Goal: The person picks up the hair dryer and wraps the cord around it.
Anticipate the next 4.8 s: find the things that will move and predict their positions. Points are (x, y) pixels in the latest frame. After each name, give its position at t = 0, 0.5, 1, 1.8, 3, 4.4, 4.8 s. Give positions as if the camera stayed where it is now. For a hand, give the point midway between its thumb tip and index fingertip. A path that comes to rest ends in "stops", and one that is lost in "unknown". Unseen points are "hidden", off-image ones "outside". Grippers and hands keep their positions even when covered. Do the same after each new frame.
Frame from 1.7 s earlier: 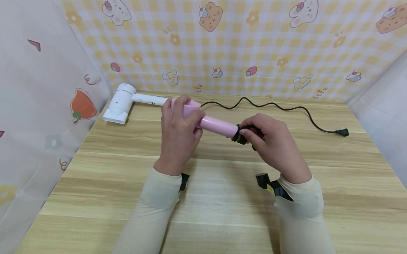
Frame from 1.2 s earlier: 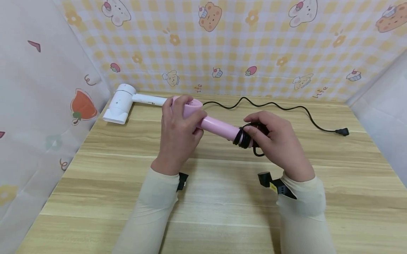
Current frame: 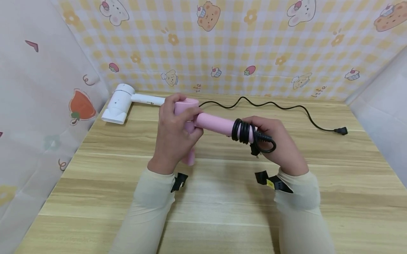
pink hair dryer: (199, 121) (198, 118) (199, 123) (201, 130) (200, 139) stops
white hair dryer: (125, 99) (125, 99) (125, 99) (125, 99) (125, 99) (127, 99) (138, 102)
left hand: (198, 119) (193, 119) (196, 124) (198, 127) (200, 127) (122, 98) (135, 103)
right hand: (238, 132) (233, 137) (231, 146) (231, 149) (229, 149) (194, 108) (200, 113)

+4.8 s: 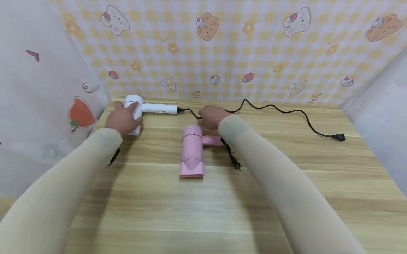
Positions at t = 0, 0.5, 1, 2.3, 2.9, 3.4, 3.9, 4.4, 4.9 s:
white hair dryer: (139, 109) (163, 120) (164, 121) (189, 122) (185, 124) (189, 126) (188, 125) (190, 127) (193, 127)
left hand: (135, 110) (163, 119) (165, 119) (188, 122) (184, 122) (188, 124) (189, 122) (190, 125) (193, 127)
right hand: (199, 119) (221, 127) (222, 124) (246, 128) (233, 143) (236, 137) (248, 129) (252, 124) (253, 125)

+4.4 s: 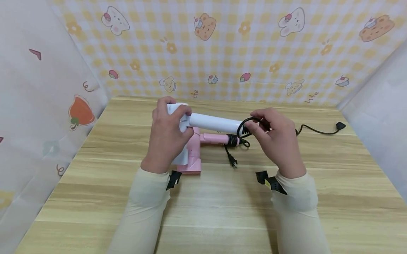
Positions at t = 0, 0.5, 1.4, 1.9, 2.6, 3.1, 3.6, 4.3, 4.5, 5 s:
white hair dryer: (186, 122) (188, 123) (182, 119) (181, 119) (178, 116) (181, 117) (184, 118) (187, 120) (188, 120) (191, 121)
left hand: (187, 122) (190, 124) (186, 119) (185, 118) (180, 115) (182, 116) (184, 115) (188, 118) (189, 119) (192, 121)
right hand: (247, 121) (248, 122) (241, 131) (240, 135) (236, 132) (239, 135) (238, 139) (244, 123) (247, 121) (248, 118)

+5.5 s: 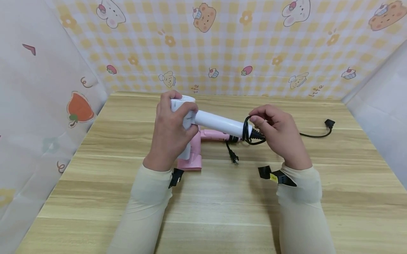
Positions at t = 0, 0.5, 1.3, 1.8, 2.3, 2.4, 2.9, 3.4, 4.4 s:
white hair dryer: (191, 118) (189, 117) (187, 115) (185, 114) (183, 113) (183, 113) (186, 115) (188, 116) (189, 118)
left hand: (192, 118) (191, 115) (189, 110) (187, 110) (185, 110) (185, 110) (187, 112) (190, 113) (192, 115)
right hand: (249, 116) (246, 122) (241, 127) (238, 126) (238, 136) (239, 137) (243, 132) (244, 131) (253, 119)

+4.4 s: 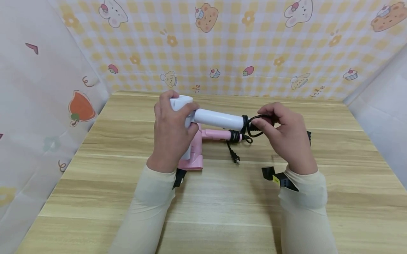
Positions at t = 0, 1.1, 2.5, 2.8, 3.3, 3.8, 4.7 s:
left hand: (194, 115) (197, 116) (192, 108) (190, 107) (189, 109) (190, 112) (195, 117)
right hand: (255, 119) (251, 117) (243, 134) (238, 133) (241, 141) (245, 134) (255, 118)

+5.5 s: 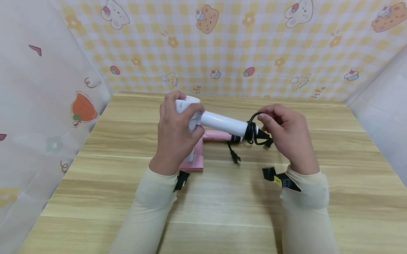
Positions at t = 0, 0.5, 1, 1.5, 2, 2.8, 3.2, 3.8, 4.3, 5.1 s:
white hair dryer: (197, 119) (196, 120) (191, 118) (189, 116) (187, 115) (189, 116) (191, 116) (196, 118) (198, 118) (200, 121)
left hand: (197, 119) (198, 119) (194, 117) (193, 116) (191, 114) (191, 115) (191, 114) (195, 117) (197, 118) (201, 121)
right hand: (257, 115) (251, 120) (252, 134) (242, 135) (243, 137) (246, 140) (246, 132) (250, 130) (255, 119) (254, 121)

